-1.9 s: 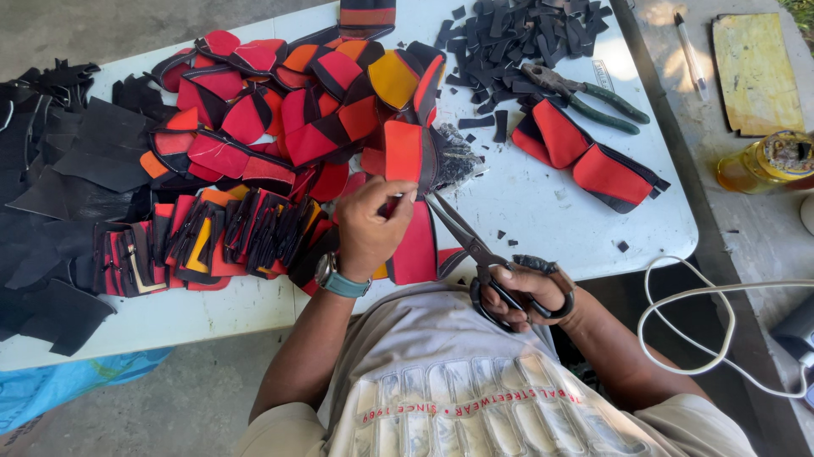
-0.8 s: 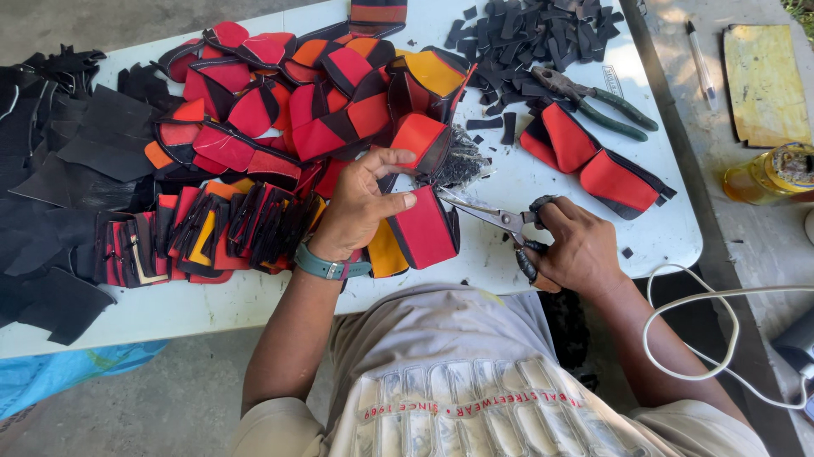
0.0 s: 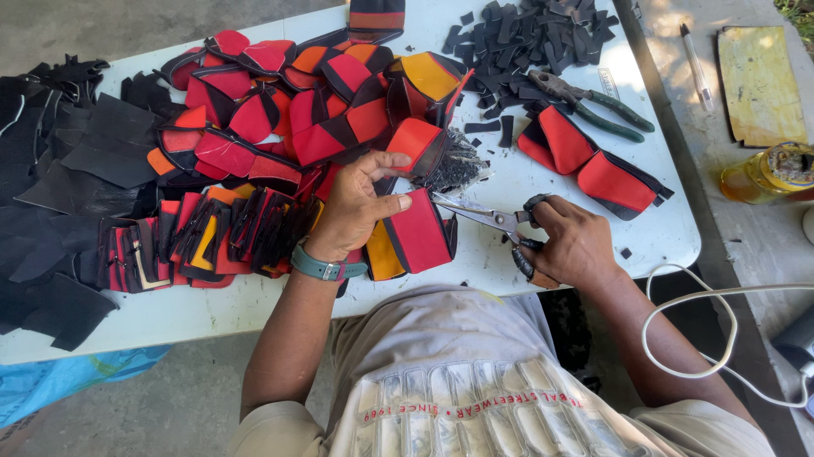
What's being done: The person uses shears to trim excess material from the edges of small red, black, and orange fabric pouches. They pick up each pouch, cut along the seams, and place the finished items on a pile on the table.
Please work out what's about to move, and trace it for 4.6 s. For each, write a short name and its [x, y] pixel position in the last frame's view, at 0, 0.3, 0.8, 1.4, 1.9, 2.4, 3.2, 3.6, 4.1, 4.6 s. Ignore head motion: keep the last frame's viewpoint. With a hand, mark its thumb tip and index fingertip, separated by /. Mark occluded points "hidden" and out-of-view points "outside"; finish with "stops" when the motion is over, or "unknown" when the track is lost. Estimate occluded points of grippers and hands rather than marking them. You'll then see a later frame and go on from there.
large metal shears: [505, 222] [505, 221] [499, 216] [507, 229] [497, 225] [493, 238] [481, 240] [493, 235] [479, 243] [479, 243]
crimson pouch with black trim: [421, 231] [421, 233] [423, 238] [425, 238] [434, 235] [415, 231] [394, 204] stops
red and black pouch: [421, 141] [421, 142] [425, 142] [426, 142] [429, 142] [498, 157] stops
left hand: [408, 203]/[409, 164] [408, 204]/[409, 163] [414, 206]/[416, 165] [412, 207]/[413, 163] [417, 208]/[417, 164] [391, 219]/[385, 213] [388, 219]/[391, 215] [382, 217]/[390, 211] [386, 209]/[391, 205] [393, 211]/[391, 208]
right hand: [518, 241]/[537, 223] [517, 243]/[534, 221] [510, 235]/[531, 218] [502, 252]/[531, 237] [487, 245]/[520, 238] [483, 261]/[509, 246] [483, 259]/[508, 242] [484, 257]/[510, 254] [478, 261]/[505, 250] [478, 262]/[505, 250]

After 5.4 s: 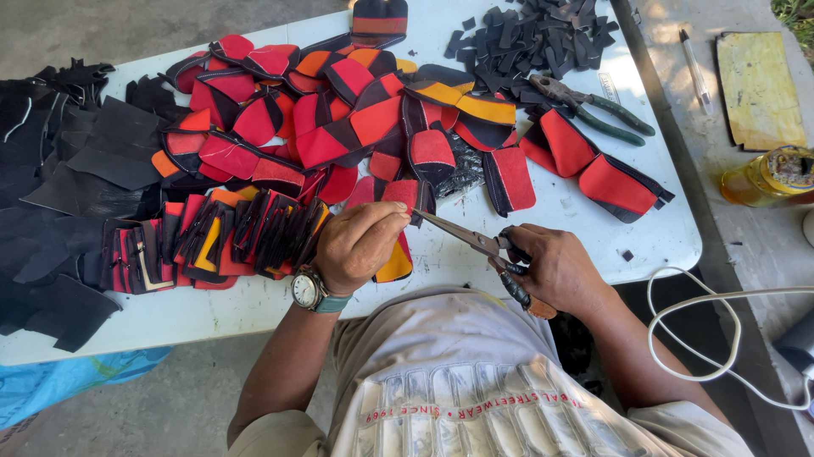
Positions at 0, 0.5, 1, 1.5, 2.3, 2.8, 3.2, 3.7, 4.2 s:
large metal shears: [490, 248] [494, 250] [488, 267] [512, 202] [578, 135] [634, 120] [639, 152] [668, 178] [587, 180]
crimson pouch with black trim: [401, 203] [409, 194] [710, 161] [618, 148] stops
red and black pouch: [501, 160] [501, 160] [501, 160] [501, 160] [497, 146] [501, 138] [506, 197] [527, 212] [508, 171]
yellow and black pouch: [463, 102] [463, 102] [463, 102] [463, 102] [427, 76] [446, 41] [418, 108] [432, 95] outside
chain of linked red, orange and black pouches: [336, 122] [336, 122] [336, 122] [336, 122] [357, 88] [367, 95] [333, 100] [339, 97] [364, 95]
left hand: [401, 219]/[402, 214] [378, 190]/[378, 187] [615, 94]/[599, 89] [427, 110]/[413, 90] [365, 85]/[342, 45] [418, 46]/[400, 59] [306, 70]/[281, 61] [404, 90]/[400, 83] outside
right hand: [491, 264]/[509, 248] [490, 269]/[509, 259] [486, 276]/[503, 260] [514, 228]/[531, 211] [529, 166]/[546, 162] [566, 169]/[579, 160] [578, 209]/[587, 195] [599, 239]/[609, 223] [530, 233]/[543, 217]

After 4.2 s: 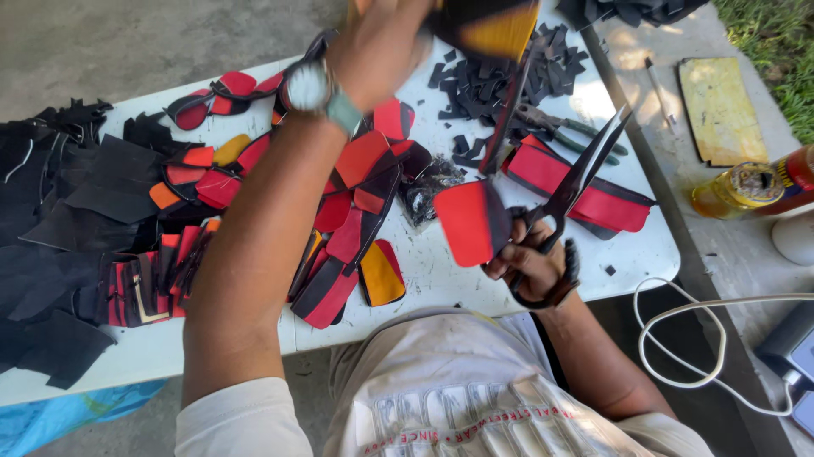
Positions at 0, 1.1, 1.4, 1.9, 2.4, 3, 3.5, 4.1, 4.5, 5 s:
large metal shears: [558, 204] [509, 226] [441, 174] [494, 145] [475, 249] [468, 269] [465, 268] [479, 266] [488, 240] [490, 233]
red and black pouch: [478, 203] [407, 249] [417, 240] [425, 226] [402, 234] [399, 236] [398, 238] [391, 246] [399, 241] [394, 253]
yellow and black pouch: [493, 28] [413, 160] [419, 165] [421, 162] [400, 177] [395, 176] [393, 180] [410, 177] stops
left hand: [414, 48]/outside [404, 213]/[396, 171] [416, 230]/[412, 194] [422, 238]/[416, 213] [401, 242]/[397, 199] [406, 242]/[402, 197] [409, 247]/[401, 202] [398, 220]/[390, 208] [408, 214]/[399, 205] [405, 212]/[401, 198]
right hand: [509, 254]/[520, 240] [481, 247]/[497, 242] [420, 198]/[437, 194] [440, 188]/[462, 174] [490, 280]/[483, 300] [484, 297]/[486, 314] [494, 283]/[488, 312] [481, 281]/[506, 266] [487, 259]/[515, 247] [500, 247]/[524, 232]

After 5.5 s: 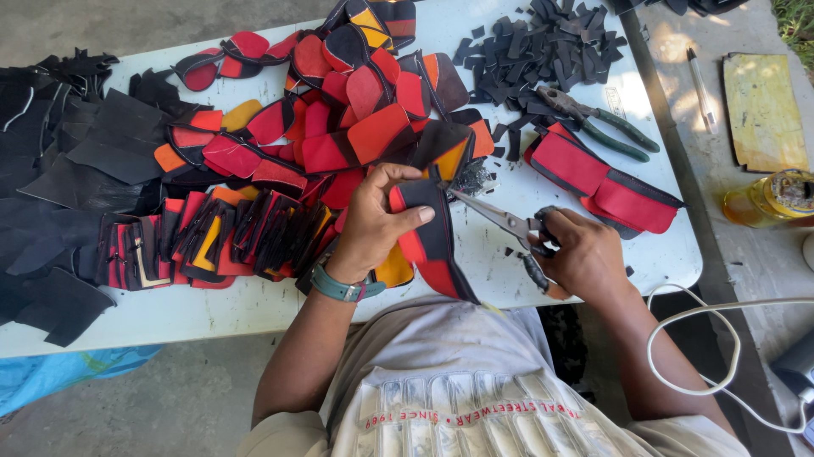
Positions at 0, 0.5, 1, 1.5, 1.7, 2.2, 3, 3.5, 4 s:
large metal shears: [518, 227] [515, 239] [522, 244] [517, 252] [517, 249] [517, 246] [485, 267] [519, 274] [554, 238]
red and black pouch: [427, 239] [436, 233] [438, 232] [407, 188] [408, 194] [411, 199] [630, 170] [607, 171] [607, 171]
yellow and black pouch: [444, 151] [445, 164] [451, 168] [483, 214] [483, 214] [483, 214] [483, 214] [473, 225] [537, 110]
left hand: [428, 213]/[418, 182] [431, 214]/[414, 210] [443, 214]/[431, 210] [399, 219]/[415, 214] [396, 221]/[417, 215] [407, 222]/[426, 218] [590, 141]/[566, 114] [461, 179]/[442, 158] [482, 80]/[466, 73]
right hand: [531, 238]/[545, 230] [517, 264]/[539, 248] [513, 265]/[538, 263] [521, 274]/[533, 254] [521, 266]/[534, 248] [528, 266]/[537, 252] [498, 291]/[501, 270] [539, 300]/[538, 276] [533, 255]/[552, 259]

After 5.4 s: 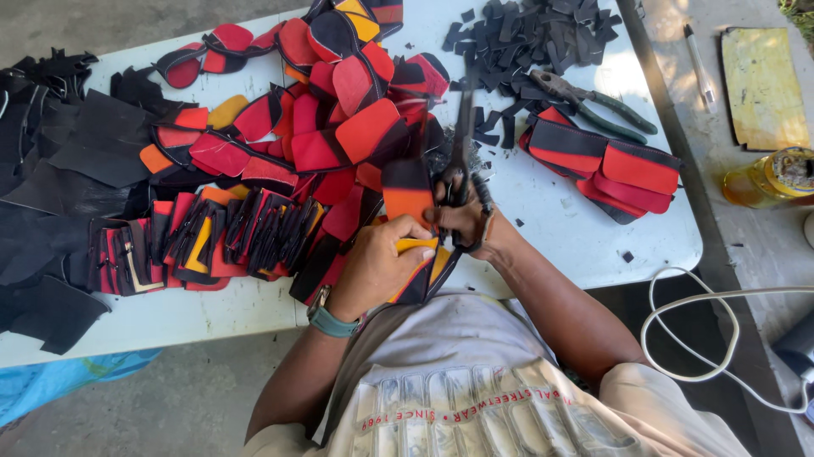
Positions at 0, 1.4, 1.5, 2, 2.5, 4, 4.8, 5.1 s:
large metal shears: [458, 171] [488, 270] [488, 271] [496, 265] [510, 248] [509, 232] [498, 240] [510, 253]
yellow and black pouch: [417, 264] [418, 246] [422, 249] [407, 266] [410, 263] [411, 258] [416, 258] [420, 282]
left hand: [430, 250]/[423, 238] [407, 243]/[397, 242] [410, 245]/[402, 243] [406, 234]/[399, 219] [417, 237]/[411, 217] [422, 229]/[415, 212] [418, 231]/[407, 228] [416, 250]/[406, 249]
right hand: [425, 216]/[443, 199] [521, 295]/[518, 315] [519, 292]/[518, 315] [508, 288]/[520, 259] [519, 271]/[536, 243] [529, 245]/[542, 237] [497, 263]/[533, 251] [509, 280]/[530, 258]

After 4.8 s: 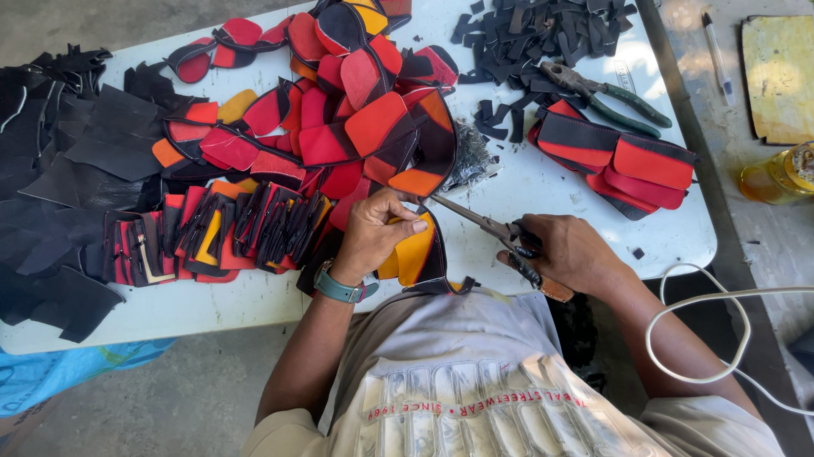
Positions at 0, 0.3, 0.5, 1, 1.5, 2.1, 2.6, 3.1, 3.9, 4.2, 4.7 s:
large metal shears: [505, 235] [516, 248] [528, 262] [523, 260] [541, 278] [516, 264] [510, 200] [517, 145] [633, 144] [650, 148] [675, 183]
yellow and black pouch: [420, 251] [423, 276] [423, 269] [431, 266] [479, 220] [606, 160] [598, 161] stops
chain of linked red, orange and black pouches: [356, 108] [356, 108] [356, 108] [356, 108] [356, 108] [356, 108] [357, 114] [368, 115] [386, 118] [378, 110] [439, 66]
left hand: [423, 225]/[413, 222] [421, 244]/[411, 242] [415, 246]/[414, 247] [422, 245]/[427, 244] [457, 184]/[453, 182] [550, 125]/[541, 105] [392, 203]/[376, 180] [391, 165]/[353, 118] [329, 124]/[309, 57] [438, 145]/[435, 93] unknown
right hand: [503, 258]/[540, 247] [514, 275]/[536, 254] [527, 286]/[555, 267] [538, 278]/[546, 257] [531, 303]/[545, 297] [498, 292]/[526, 292] [480, 217]/[501, 226] [473, 191]/[489, 176] [567, 213]/[581, 189] [573, 227]/[589, 201] [600, 262]/[615, 232]

